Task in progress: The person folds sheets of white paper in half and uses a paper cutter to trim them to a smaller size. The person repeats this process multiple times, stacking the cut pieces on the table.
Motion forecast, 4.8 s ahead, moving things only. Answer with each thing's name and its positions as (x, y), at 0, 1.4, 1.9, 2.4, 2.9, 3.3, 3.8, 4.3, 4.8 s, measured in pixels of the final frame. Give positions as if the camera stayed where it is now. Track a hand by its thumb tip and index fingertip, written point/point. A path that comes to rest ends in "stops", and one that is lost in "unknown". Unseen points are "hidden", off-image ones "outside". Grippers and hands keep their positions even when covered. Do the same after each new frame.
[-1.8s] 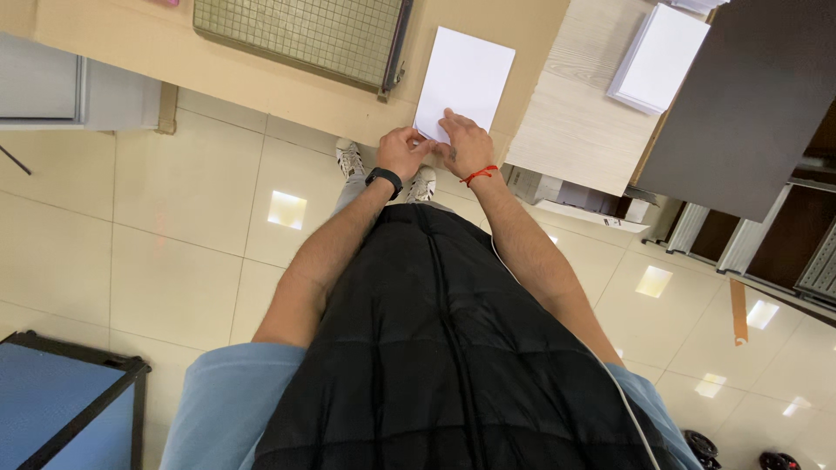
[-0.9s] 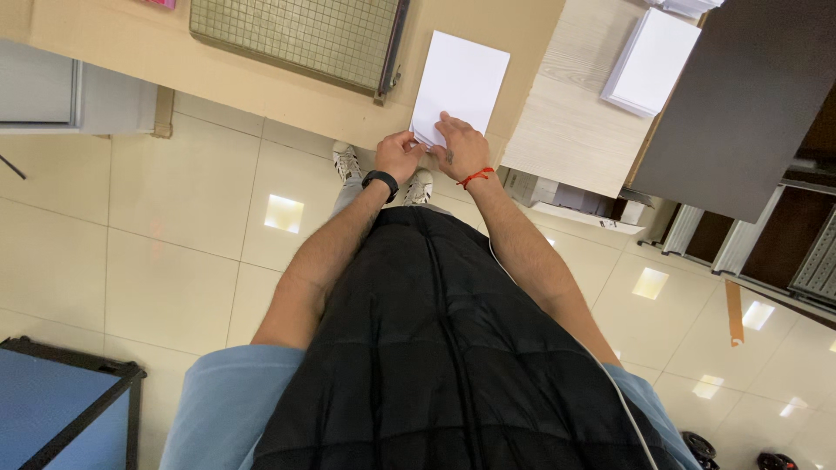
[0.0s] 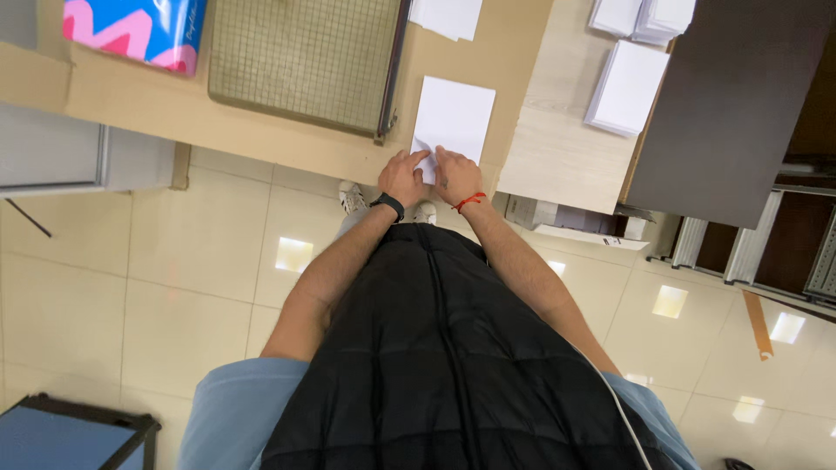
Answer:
white paper sheet: (453, 127) (329, 75) (333, 69) (378, 70) outside outside stops
left hand: (419, 169)/(429, 149) (284, 72)/(291, 69) (292, 73)/(292, 69) (344, 69)/(339, 64) (390, 7)/outside outside outside outside outside
right hand: (438, 169)/(435, 152) (365, 91)/(363, 76) (383, 99)/(392, 89) (414, 95)/(423, 103) (454, 27)/(463, 43) (439, 11)/(445, 39) (438, 6)/(443, 37) (436, 5)/(444, 37) (430, 12)/(439, 38)

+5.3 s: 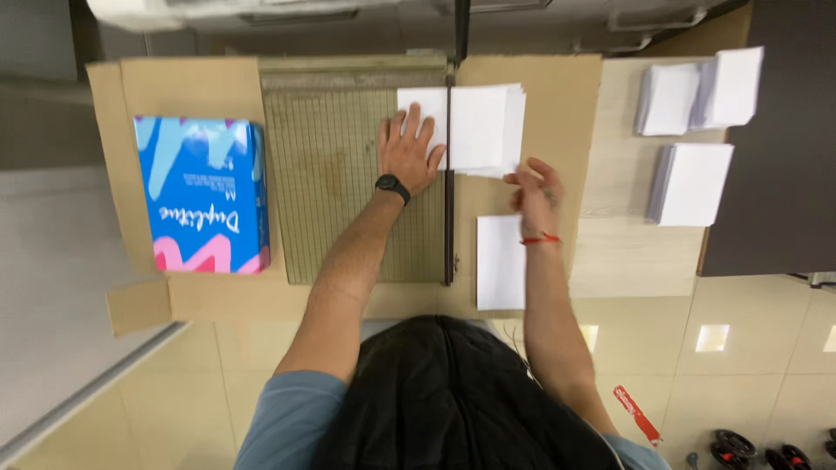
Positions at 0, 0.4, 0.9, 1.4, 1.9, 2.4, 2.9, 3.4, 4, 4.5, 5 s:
white paper sheet: (452, 127) (457, 128) (454, 118) (454, 119) (459, 123) (464, 126) (460, 128) (459, 130) (458, 123) (469, 117) (482, 103)
black paper cutter blade arm: (461, 29) (461, 29) outside outside (473, 181) (457, 177) (453, 177) (454, 178) (508, 121) outside outside
left hand: (445, 143)/(431, 117) (450, 145)/(440, 107) (450, 133)/(444, 89) (446, 133)/(446, 93) (449, 146)/(450, 104) (451, 149)/(453, 106) (448, 154)/(449, 111) (447, 153)/(448, 110) (455, 149)/(456, 103) (461, 133)/(457, 88) (445, 153)/(443, 118)
right hand: (521, 170)/(530, 159) (744, 146)/(727, 160) outside outside (438, 342)/(449, 306) (442, 326)/(458, 295) (446, 311)/(456, 287) (448, 311)/(458, 285) (502, 186)/(560, 192) outside unknown

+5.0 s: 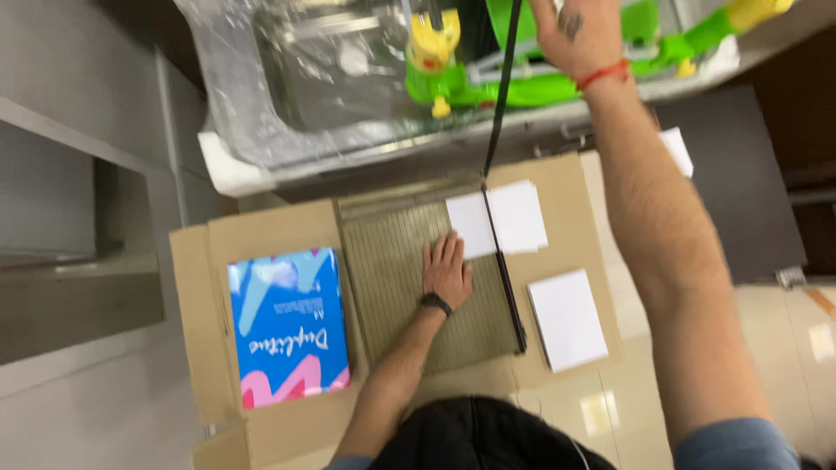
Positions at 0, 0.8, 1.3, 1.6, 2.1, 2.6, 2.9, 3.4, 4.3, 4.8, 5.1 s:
white paper sheet: (491, 221) (516, 231) (501, 235) stops
black paper cutter blade arm: (505, 111) (490, 154) hidden hidden hidden hidden hidden hidden hidden hidden hidden
left hand: (471, 264)/(462, 237) (485, 310)/(482, 278) (492, 373)/(493, 346) (529, 404)/(528, 367) (545, 395)/(521, 359) (530, 378)/(518, 360) (530, 378)/(521, 362) (531, 371)/(528, 362) (519, 373)/(520, 346) (519, 374)/(518, 345) (527, 368)/(515, 358)

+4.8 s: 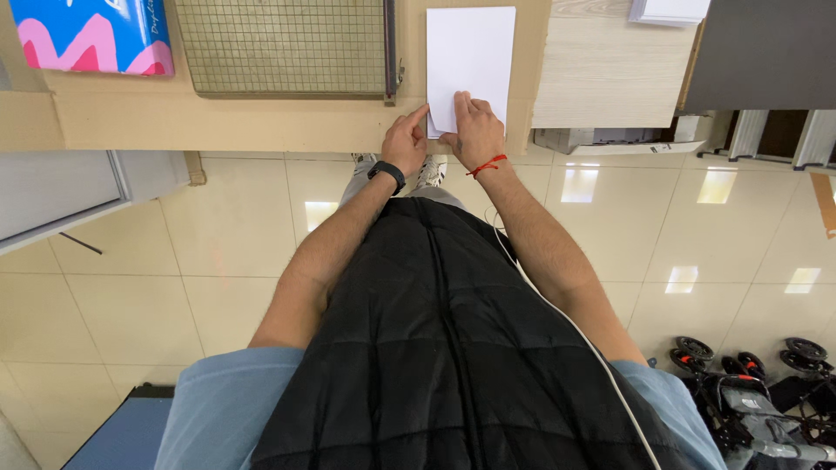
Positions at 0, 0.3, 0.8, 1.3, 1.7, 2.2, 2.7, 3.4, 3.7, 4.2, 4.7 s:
white paper sheet: (469, 72) (469, 73) (469, 70) (442, 50) (320, 73) (242, 40) (243, 28) (258, 22) (268, 5) outside outside
left hand: (422, 139)/(429, 102) (430, 131)/(421, 117) (435, 129)/(448, 108) (417, 119)/(399, 80) (301, 73)/(293, 65) (222, 42)/(217, 31) (230, 33)/(228, 29) (240, 33)/(242, 37) (246, 26)/(249, 29) outside outside
right hand: (441, 140)/(458, 93) (444, 135)/(458, 96) (454, 127)/(450, 102) (482, 102)/(457, 79) (387, 66)/(371, 58) (322, 42)/(315, 30) (315, 30)/(310, 19) (330, 34)/(330, 29) (361, 44)/(370, 38) (417, 3)/(425, 4) outside

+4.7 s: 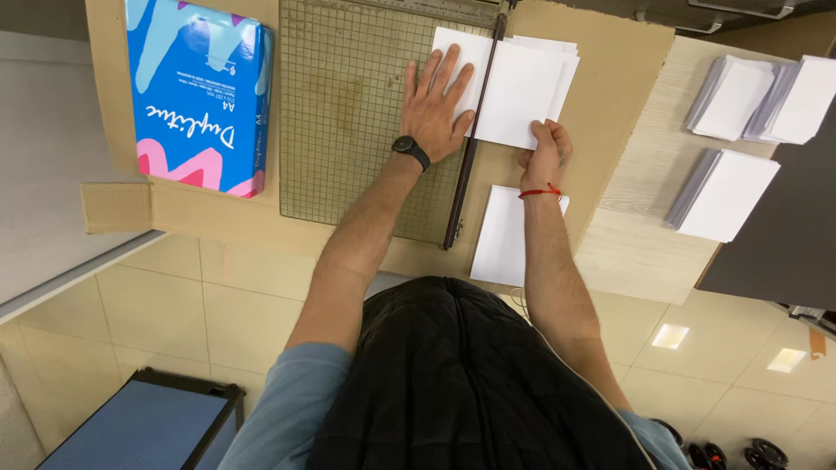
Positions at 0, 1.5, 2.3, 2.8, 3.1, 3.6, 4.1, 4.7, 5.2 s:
white paper sheet: (491, 89) (490, 82) (492, 88) (495, 75) (499, 68) (494, 66) (491, 74) (506, 72) (503, 78)
black paper cutter blade arm: hidden hidden outside outside outside outside (480, 151) (478, 135) (475, 138)
left hand: (473, 109)/(471, 64) (471, 101)/(468, 53) (484, 98)/(482, 61) (489, 94)/(498, 42) (491, 85)/(501, 31) (484, 85)/(495, 30) (481, 94)/(494, 41) (483, 97)/(498, 46) (480, 103)/(494, 52)
right hand: (534, 125)/(541, 131) (503, 109)/(506, 134) (622, 154)/(616, 150) outside unknown

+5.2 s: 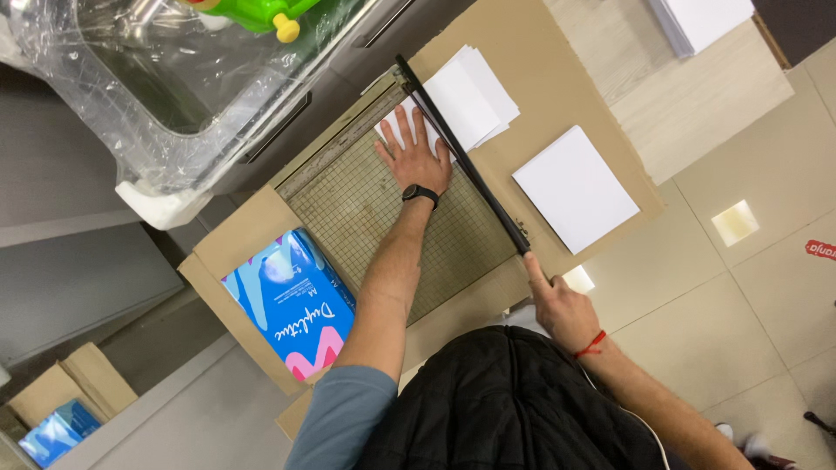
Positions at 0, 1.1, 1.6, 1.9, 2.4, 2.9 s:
white paper sheet: (439, 112) (434, 107) (426, 109) (429, 103) (429, 103) (472, 95)
black paper cutter blade arm: (468, 163) (486, 174) outside outside outside outside
left hand: (440, 140)/(416, 107) (439, 127)/(413, 96) (424, 137)/(399, 108) (432, 164)/(400, 136) (441, 162)/(418, 134) (456, 172)/(440, 142)
right hand: (534, 289)/(527, 254) (547, 276)/(558, 267) outside outside outside (503, 108)/(506, 110)

